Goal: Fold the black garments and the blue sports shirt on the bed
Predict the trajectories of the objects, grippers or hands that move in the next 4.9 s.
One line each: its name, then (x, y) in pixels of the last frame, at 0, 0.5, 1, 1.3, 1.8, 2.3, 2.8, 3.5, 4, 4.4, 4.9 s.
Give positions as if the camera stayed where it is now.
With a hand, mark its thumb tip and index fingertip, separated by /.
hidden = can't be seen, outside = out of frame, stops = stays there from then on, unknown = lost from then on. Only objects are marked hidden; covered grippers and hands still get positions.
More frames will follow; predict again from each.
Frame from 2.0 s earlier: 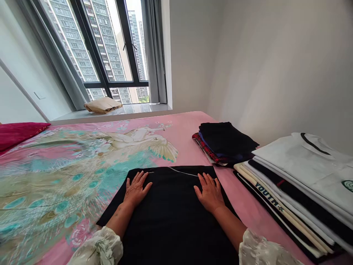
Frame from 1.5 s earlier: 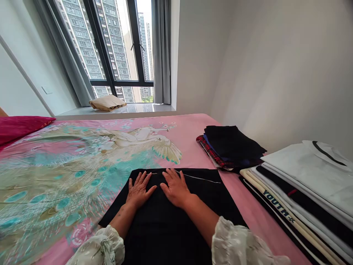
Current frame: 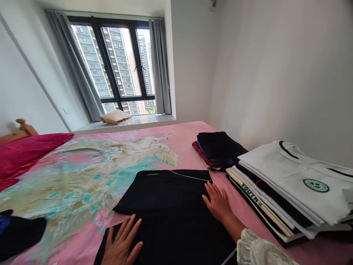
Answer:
black shorts with white side stripes: (171, 221) (171, 221) (171, 221) (171, 221) (171, 221) (171, 221) (171, 221) (171, 221) (171, 221) (168, 220) (167, 227)
left hand: (138, 245)/(139, 222) outside/(103, 245) outside/(101, 251) outside/(102, 250) outside/(95, 256) outside outside outside outside outside outside
right hand: (204, 195)/(206, 185) (203, 197)/(205, 186) (164, 259)/(165, 229) (212, 223)/(214, 204) (212, 223)/(215, 206) (211, 241)/(212, 219) outside outside (230, 257)/(230, 231) (232, 225)/(232, 218) (220, 203)/(222, 206)

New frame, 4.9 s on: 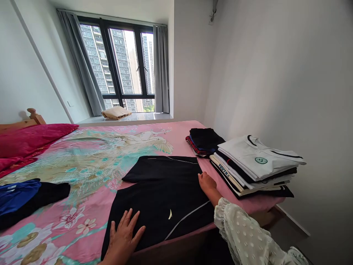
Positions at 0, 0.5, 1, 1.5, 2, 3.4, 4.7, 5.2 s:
left hand: (141, 227)/(139, 212) (150, 226)/(148, 210) (150, 227)/(149, 211) (142, 225)/(144, 209) (126, 239)/(122, 221) (121, 223)/(114, 212) unknown
right hand: (200, 174)/(201, 177) (201, 172)/(204, 177) (202, 173)/(204, 176) (198, 171)/(198, 168) unknown

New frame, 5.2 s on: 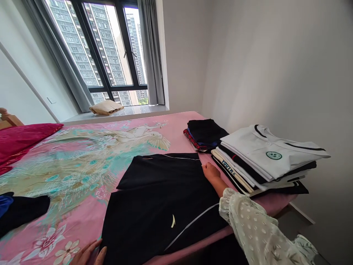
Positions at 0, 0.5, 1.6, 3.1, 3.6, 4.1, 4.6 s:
black shorts with white side stripes: (161, 200) (162, 201) (163, 204) (166, 205) stops
right hand: (203, 164)/(205, 166) (212, 186)/(211, 180) (228, 216)/(233, 222) (230, 220)/(230, 219) (229, 217)/(231, 218) (230, 220)/(231, 218) (229, 221)/(231, 216)

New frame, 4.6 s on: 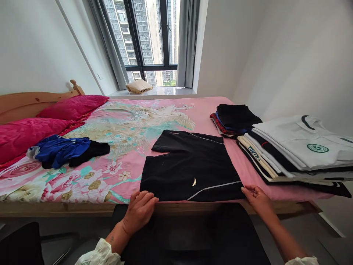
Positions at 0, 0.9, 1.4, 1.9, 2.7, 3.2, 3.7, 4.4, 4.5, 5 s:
left hand: (152, 201)/(158, 199) (149, 204)/(153, 198) (148, 167)/(145, 169) (146, 155)/(147, 156) (175, 179)/(181, 171) (158, 176)/(156, 164) (179, 170)/(179, 159) (150, 164)/(144, 156) (150, 162)/(146, 155) (179, 152)/(178, 146)
right hand: (243, 189)/(245, 187) (244, 187)/(247, 184) (210, 183)/(209, 181) (211, 183)/(208, 179) (190, 174)/(185, 165) (206, 168)/(207, 159) unknown

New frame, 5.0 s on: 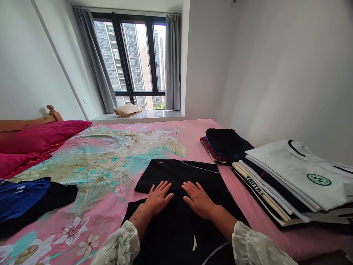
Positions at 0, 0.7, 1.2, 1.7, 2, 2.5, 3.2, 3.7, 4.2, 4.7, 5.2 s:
left hand: (172, 194)/(171, 184) (162, 198)/(160, 184) (162, 199)/(159, 184) (162, 200)/(158, 186) (161, 200)/(153, 185) (161, 200)/(154, 186) (162, 199)/(152, 187) (161, 198)/(150, 186) (161, 196)/(150, 185) (160, 194)/(151, 183) (167, 206)/(161, 191)
right hand: (186, 197)/(182, 187) (193, 162)/(195, 159) (179, 164)/(179, 160) (155, 170)/(153, 166) (151, 170)/(153, 165) (146, 174)/(145, 169) (148, 171)/(151, 165) (186, 179)/(186, 172) (206, 193)/(205, 181) (226, 213)/(225, 198) (229, 187)/(229, 190)

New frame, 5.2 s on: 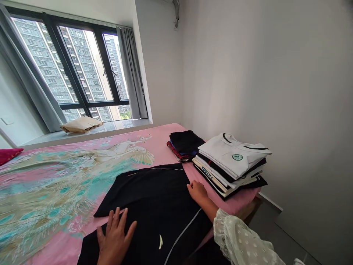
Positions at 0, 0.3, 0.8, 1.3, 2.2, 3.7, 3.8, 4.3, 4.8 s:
left hand: (132, 223)/(126, 209) (131, 255)/(125, 235) (107, 264)/(102, 243) (148, 261)/(147, 237) outside/(95, 264) (110, 248)/(106, 231) (110, 248)/(106, 231) (107, 251)/(103, 234) (106, 251)/(103, 234)
right hand: (189, 184)/(191, 186) (189, 184)/(191, 184) (194, 196)/(194, 187) (174, 246)/(168, 228) (152, 258)/(148, 236) (189, 220)/(186, 205) (189, 220)/(186, 205) (138, 238)/(138, 218) (171, 209)/(176, 196)

